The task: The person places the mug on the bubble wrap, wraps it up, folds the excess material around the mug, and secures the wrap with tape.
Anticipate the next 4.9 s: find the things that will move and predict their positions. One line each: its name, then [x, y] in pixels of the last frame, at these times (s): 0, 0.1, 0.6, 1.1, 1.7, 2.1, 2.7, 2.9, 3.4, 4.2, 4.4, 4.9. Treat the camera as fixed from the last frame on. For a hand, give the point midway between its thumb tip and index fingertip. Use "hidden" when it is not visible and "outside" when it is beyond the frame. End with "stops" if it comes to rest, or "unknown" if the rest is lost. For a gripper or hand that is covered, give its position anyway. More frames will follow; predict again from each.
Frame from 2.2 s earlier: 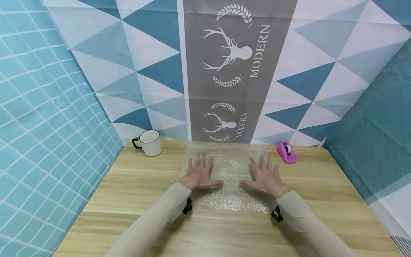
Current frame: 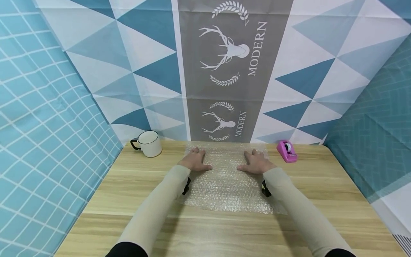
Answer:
clear bubble wrap sheet: [227, 176] [226, 176] [226, 176] [225, 177] [225, 177] [224, 181] [223, 190] [222, 194] stops
left hand: [204, 160] [204, 160] [205, 162] [204, 162] [204, 161] [203, 165] [199, 173] [198, 177] unknown
right hand: [238, 160] [238, 160] [238, 161] [237, 162] [238, 162] [238, 166] [236, 173] [236, 176] [235, 179] [246, 167] stops

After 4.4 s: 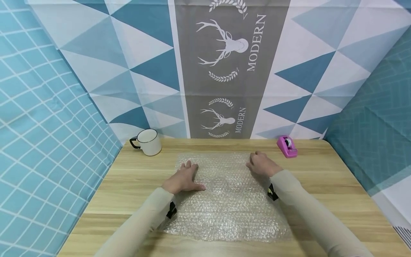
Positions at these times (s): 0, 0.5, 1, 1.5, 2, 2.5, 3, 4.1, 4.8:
white mug with black handle: [148, 142] [148, 142] [148, 142] [148, 142] [148, 142] [150, 142] [150, 142] [151, 144] [158, 147]
left hand: [197, 178] [198, 177] [191, 171] [174, 153] [159, 141] [153, 136] [152, 144] [149, 146] [156, 150]

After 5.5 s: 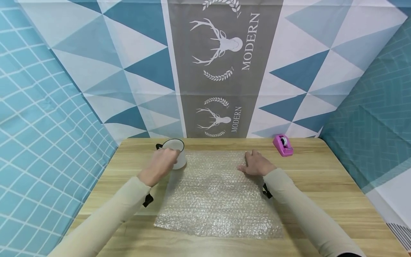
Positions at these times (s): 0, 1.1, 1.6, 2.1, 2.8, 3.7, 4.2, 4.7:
white mug with black handle: [174, 154] [204, 171] [216, 174] stops
left hand: [172, 160] [203, 177] [217, 180] [218, 180] [220, 176] [218, 178] [221, 168] [210, 155]

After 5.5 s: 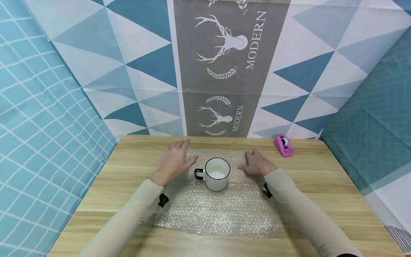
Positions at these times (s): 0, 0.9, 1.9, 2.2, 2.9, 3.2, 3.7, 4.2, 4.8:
left hand: [189, 148] [185, 145] [177, 150] [174, 153] [175, 149] [176, 152] [181, 149] [190, 151] [203, 160]

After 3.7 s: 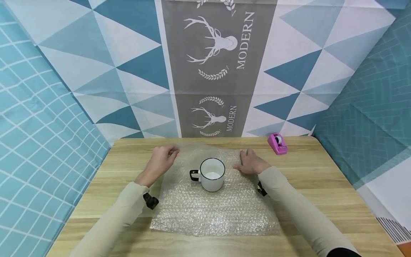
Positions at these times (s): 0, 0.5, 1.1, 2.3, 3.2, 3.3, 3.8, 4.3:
left hand: [175, 150] [184, 152] [197, 161] [199, 178] [200, 178] stops
right hand: [235, 161] [235, 162] [235, 162] [236, 161] [236, 159] [235, 158] [239, 167] [250, 189]

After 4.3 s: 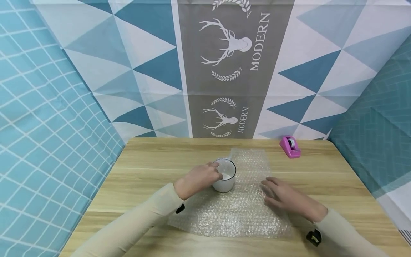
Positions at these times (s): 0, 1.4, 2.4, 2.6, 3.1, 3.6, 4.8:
right hand: [261, 192] [272, 223] [278, 209] [279, 210] [279, 206] [277, 199] [255, 174]

